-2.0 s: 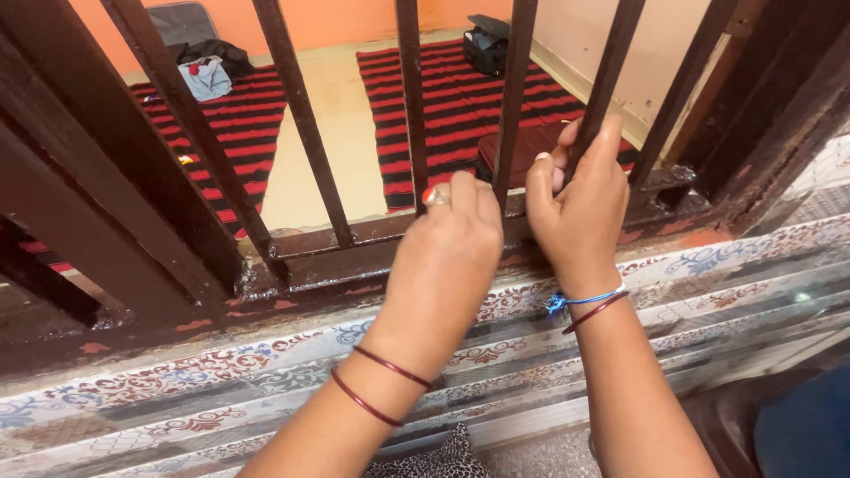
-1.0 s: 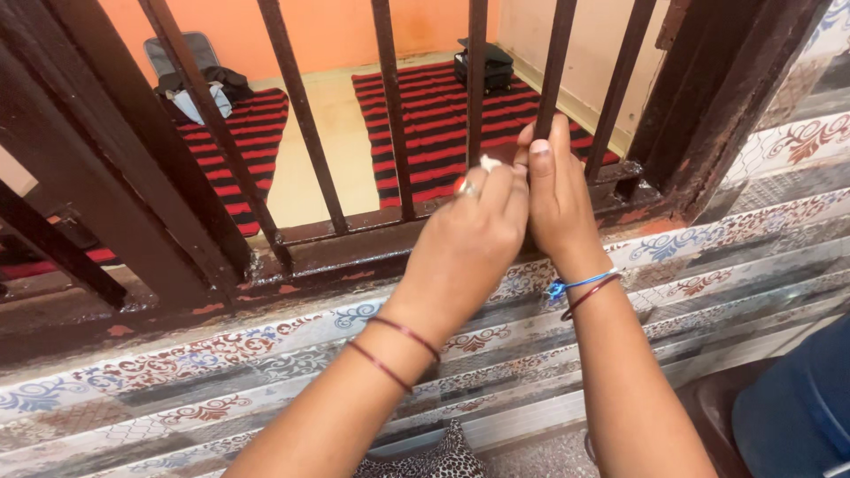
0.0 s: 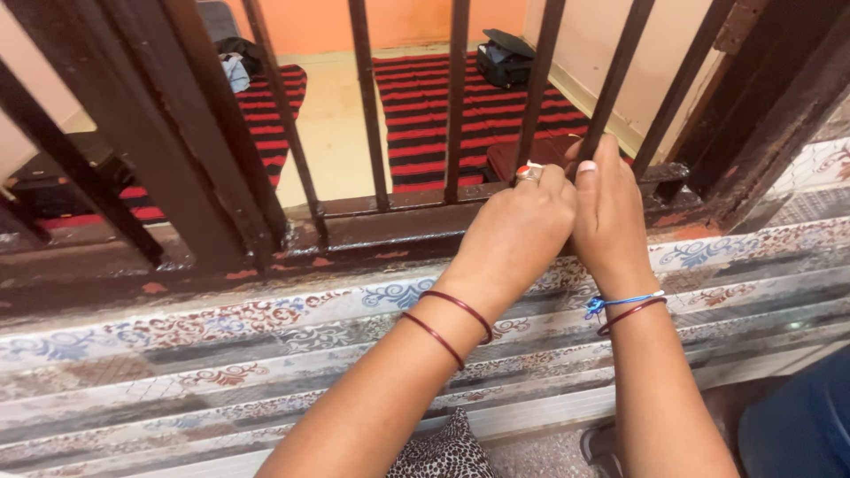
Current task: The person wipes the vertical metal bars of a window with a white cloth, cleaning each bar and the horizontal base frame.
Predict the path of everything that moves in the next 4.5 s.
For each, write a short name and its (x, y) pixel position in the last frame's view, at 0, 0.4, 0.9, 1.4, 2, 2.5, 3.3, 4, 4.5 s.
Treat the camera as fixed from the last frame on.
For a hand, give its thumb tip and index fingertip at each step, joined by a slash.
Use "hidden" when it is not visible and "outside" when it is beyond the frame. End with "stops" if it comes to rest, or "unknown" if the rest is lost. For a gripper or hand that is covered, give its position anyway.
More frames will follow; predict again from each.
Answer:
white cloth: (533, 167) (315, 197) (274, 141) (303, 238) (503, 105) (493, 175) (659, 134) (611, 172) (631, 186)
left hand: (554, 207)/(556, 200) (294, 193)/(310, 160) (263, 147)/(259, 129) (297, 244)/(292, 220) (496, 136)/(505, 101) (491, 213)/(498, 184) (452, 198)/(434, 162) (406, 176)/(374, 141) (392, 184)/(370, 162)
right hand: (588, 157)/(579, 154) (559, 171)/(576, 158) (565, 172)/(576, 164) (564, 172)/(578, 156) (548, 201)/(610, 132) (534, 203)/(609, 136) (671, 147)/(683, 134) (616, 180)/(616, 160) (650, 200)/(636, 175)

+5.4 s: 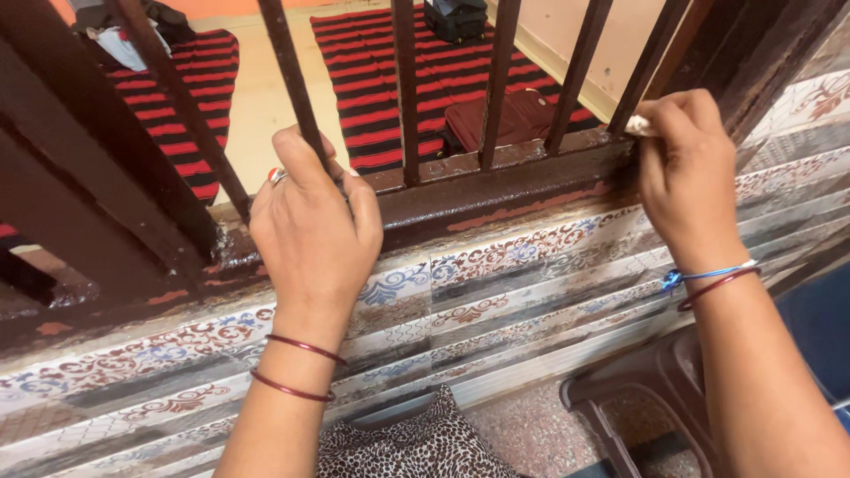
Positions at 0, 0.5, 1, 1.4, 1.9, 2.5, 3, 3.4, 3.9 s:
white cloth: (640, 126) (710, 53) (623, 95) (584, 132) (615, 24) (557, 100) (519, 156) (520, 29) hidden
left hand: (348, 173)/(319, 147) (352, 175)/(322, 156) (356, 176)/(325, 150) (356, 178)/(326, 153) (355, 177)/(318, 152) (357, 178)/(313, 135) stops
right hand: (659, 133)/(642, 114) (732, 95)/(689, 66) (622, 126)/(596, 106) (589, 150)/(577, 138) (628, 60)/(602, 29) (545, 152)/(520, 135) (528, 169)/(507, 153) (557, 26)/outside (466, 153)/(443, 140)

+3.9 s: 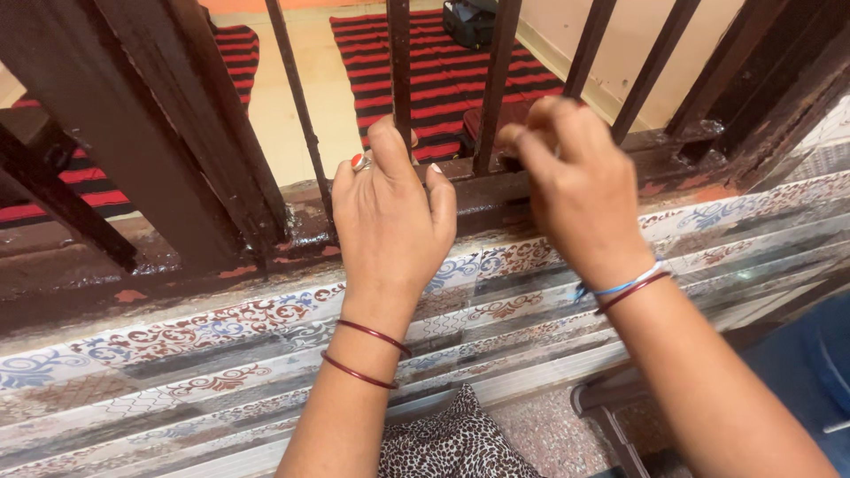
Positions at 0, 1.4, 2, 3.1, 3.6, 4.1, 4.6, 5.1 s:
white cloth: hidden (437, 174) (386, 203) (387, 193) (382, 226) (632, 174) (601, 174) (352, 246)
left hand: (430, 170)/(396, 129) (444, 194)/(389, 111) (398, 241)/(343, 135) (311, 47)/(326, 82) (312, 51)/(326, 83) (319, 60)/(325, 93) (321, 69)/(328, 90) (330, 70)/(330, 92)
right hand: (529, 150)/(510, 137) (459, 182)/(434, 154) (408, 208)/(377, 176) (367, 248)/(352, 226) (411, 243)/(388, 209) (644, 192)/(640, 168) (611, 184)/(607, 174) (363, 251)/(355, 218)

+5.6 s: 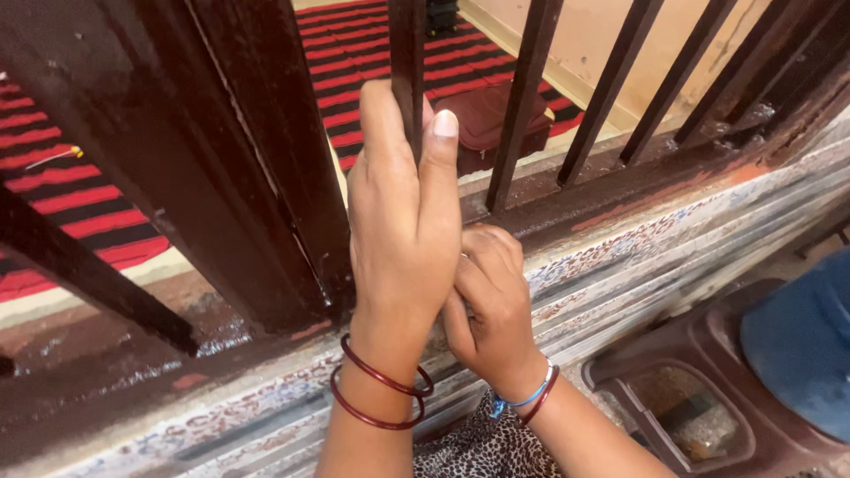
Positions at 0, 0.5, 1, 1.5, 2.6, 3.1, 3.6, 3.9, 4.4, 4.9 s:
white cloth: (444, 268) (450, 251) (599, 218) (661, 58) (561, 175) (512, 57) (498, 209) (567, 179) (696, 32) (637, 155)
left hand: (442, 109)/(422, 111) (432, 124)/(413, 132) (432, 122)/(415, 134) (433, 123)/(414, 136) (429, 128)/(410, 129) (428, 131)/(413, 135) (437, 130)/(420, 131) (432, 128)/(413, 123) (434, 126)/(413, 136) (433, 128)/(413, 133)
right hand: (440, 281)/(438, 254) (441, 276)/(433, 253) (608, 235)/(604, 212) (659, 88)/(693, 50) (565, 206)/(574, 188) (555, 97)/(549, 61) (507, 236)/(499, 213) (580, 206)/(579, 188) (712, 76)/(744, 32) (635, 174)/(648, 152)

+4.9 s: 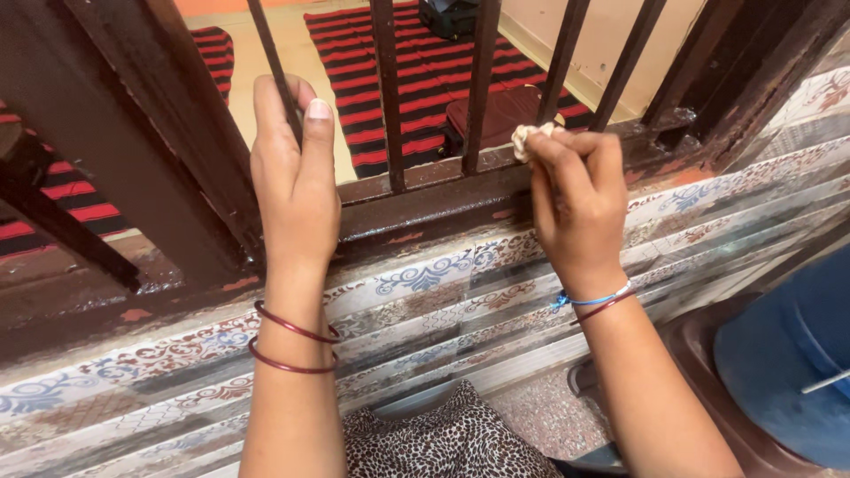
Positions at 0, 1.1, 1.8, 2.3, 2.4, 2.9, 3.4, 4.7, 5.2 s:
white cloth: (531, 138) (577, 83) (604, 129) (688, 14) (678, 34) (639, 117) (484, 147) (527, 134) (528, 136)
right hand: (535, 156)/(536, 135) (579, 109)/(580, 107) (605, 153)/(606, 149) (699, 59)/(706, 48) (679, 83)/(686, 70) (647, 138)/(643, 132) (507, 161)/(502, 144) (560, 152)/(548, 130) (560, 155)/(547, 131)

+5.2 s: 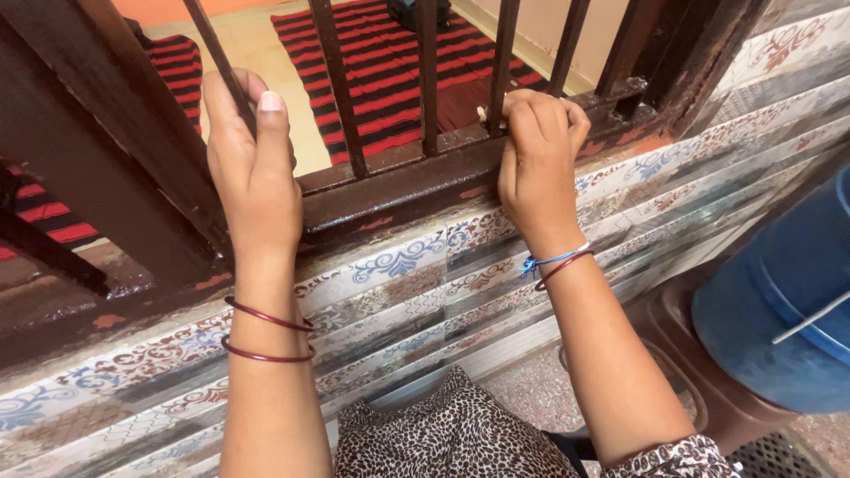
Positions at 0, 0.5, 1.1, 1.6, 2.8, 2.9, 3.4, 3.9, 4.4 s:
white cloth: (486, 117) (583, 110) (569, 86) (593, 111) (613, 111) (571, 137) (371, 153) (371, 154) (300, 150)
left hand: (266, 91)/(267, 107) (267, 93)/(262, 104) (269, 92)/(265, 107) (271, 100)/(263, 103) (273, 97)/(261, 99) (277, 92)/(264, 101) (283, 86)/(269, 106) (267, 86)/(270, 92) (244, 81)/(268, 95)
right hand: (518, 134)/(503, 110) (607, 130)/(585, 114) (572, 122)/(565, 92) (628, 119)/(605, 107) (634, 126)/(612, 107) (602, 152)/(575, 133) (399, 164)/(365, 136) (402, 174)/(369, 146) (322, 194)/(298, 173)

